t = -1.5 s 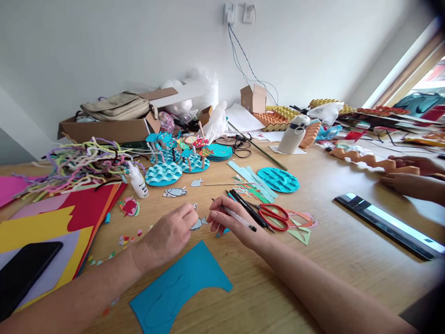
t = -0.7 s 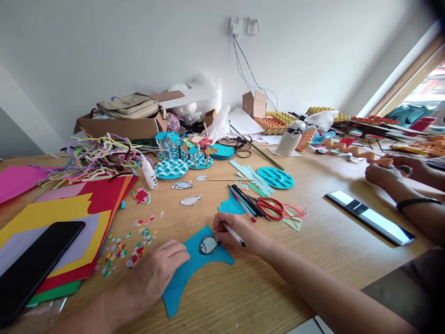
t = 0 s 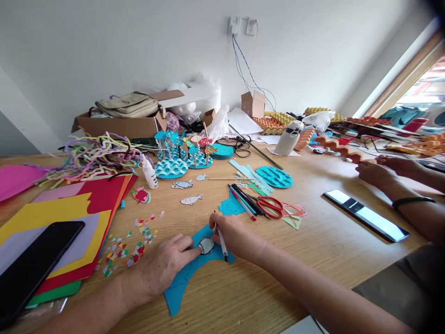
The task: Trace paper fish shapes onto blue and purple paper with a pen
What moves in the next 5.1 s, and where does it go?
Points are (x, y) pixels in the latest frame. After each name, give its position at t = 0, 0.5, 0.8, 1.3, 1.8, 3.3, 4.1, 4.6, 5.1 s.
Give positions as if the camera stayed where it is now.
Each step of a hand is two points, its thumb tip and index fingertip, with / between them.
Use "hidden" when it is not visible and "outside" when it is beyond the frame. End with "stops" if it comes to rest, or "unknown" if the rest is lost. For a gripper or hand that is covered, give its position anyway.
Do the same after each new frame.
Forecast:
clear pen with black ends: (222, 240) (237, 246) (229, 246) (227, 245) (228, 244) (227, 239) (232, 244) stops
left hand: (190, 255)/(204, 253) (190, 255)/(205, 252) (189, 251)/(205, 255) (188, 246)/(204, 253) (188, 247)/(203, 254) (185, 253)/(205, 250) (181, 242)/(196, 240) (183, 245)/(198, 247) (188, 254)/(206, 254)
right hand: (216, 240)/(210, 231) (226, 238)/(221, 236) (220, 240)/(214, 239) (218, 239)/(213, 240) (216, 244)/(212, 239) (217, 237)/(211, 233) (221, 240)/(216, 238) (220, 241)/(215, 239) (223, 239)/(218, 239)

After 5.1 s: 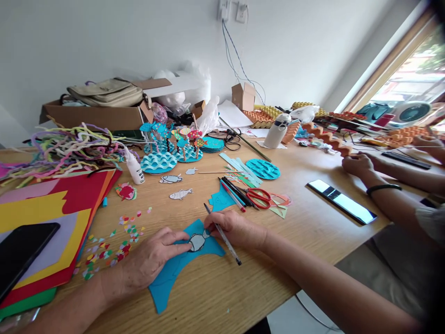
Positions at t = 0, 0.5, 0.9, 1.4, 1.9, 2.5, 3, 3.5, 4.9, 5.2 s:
clear pen with black ends: (223, 235) (220, 238) (220, 239) (228, 233) (222, 238) (224, 238) (222, 244) (258, 244) (240, 250) (239, 253)
left hand: (178, 249)/(196, 248) (178, 247)/(196, 245) (179, 251)/(195, 250) (182, 253)/(195, 253) (182, 251)/(201, 250) (184, 254)/(201, 252) (189, 243)/(201, 251) (194, 239)/(198, 250) (194, 245)/(200, 248) (194, 244)/(199, 243)
right hand: (213, 232)/(208, 232) (207, 236)/(203, 235) (208, 235)/(204, 235) (214, 229)/(211, 229) (212, 236)/(207, 234) (210, 235)/(209, 233) (208, 240)/(205, 240) (224, 231)/(212, 238) (215, 233)/(213, 236) (213, 250)/(208, 251)

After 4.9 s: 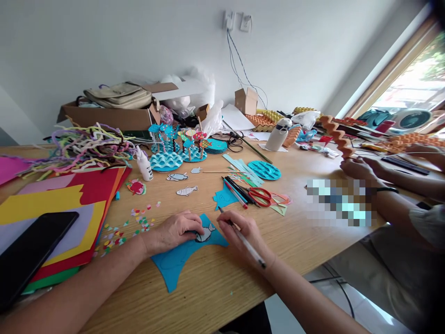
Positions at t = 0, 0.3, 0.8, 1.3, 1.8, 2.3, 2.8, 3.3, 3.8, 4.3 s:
clear pen with black ends: (243, 239) (243, 242) (226, 241) (225, 243) (225, 244) (226, 243) (225, 244) (226, 246) (228, 243) (227, 247)
right hand: (221, 224)/(219, 227) (218, 239)/(214, 240) (207, 244)/(204, 244) stops

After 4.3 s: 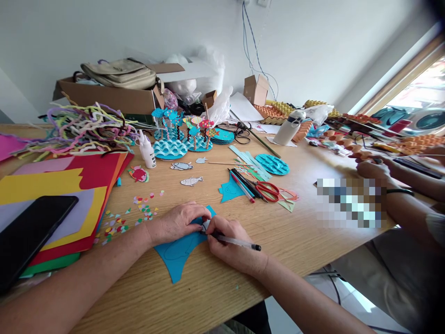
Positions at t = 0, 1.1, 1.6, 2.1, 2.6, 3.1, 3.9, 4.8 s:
clear pen with black ends: (234, 241) (238, 242) (242, 239) (243, 236) (244, 236) (246, 236) (246, 231) (246, 231)
left hand: (204, 229)/(212, 224) (206, 228)/(209, 232) (207, 226)/(209, 233) stops
right hand: (212, 237)/(210, 238) (217, 239)/(214, 239) (222, 238)/(219, 239) (226, 237)/(222, 238) (225, 237)/(223, 239) (228, 237)/(224, 238) (228, 234)/(226, 234) (226, 236)/(223, 237)

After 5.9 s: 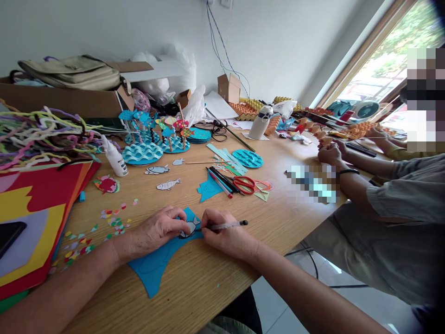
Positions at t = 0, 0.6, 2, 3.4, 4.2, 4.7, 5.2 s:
clear pen with black ends: (223, 225) (223, 226) (221, 217) (224, 215) (227, 214) (222, 215) (221, 213)
right hand: (207, 231)/(204, 233) (206, 231)/(205, 232) (206, 225)/(206, 225) (209, 221)/(210, 222) (210, 219)/(211, 219) (207, 221)/(207, 221) (206, 221)/(206, 220)

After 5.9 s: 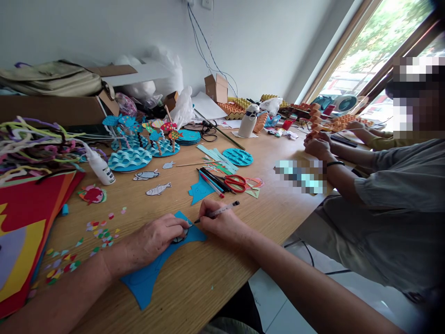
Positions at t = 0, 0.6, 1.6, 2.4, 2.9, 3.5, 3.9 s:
right hand: (203, 222)/(204, 221) (197, 222)/(196, 222) (195, 219)/(196, 220) (194, 221)/(195, 222) (195, 219)/(195, 219) (193, 223)/(193, 224) (193, 225)/(192, 226)

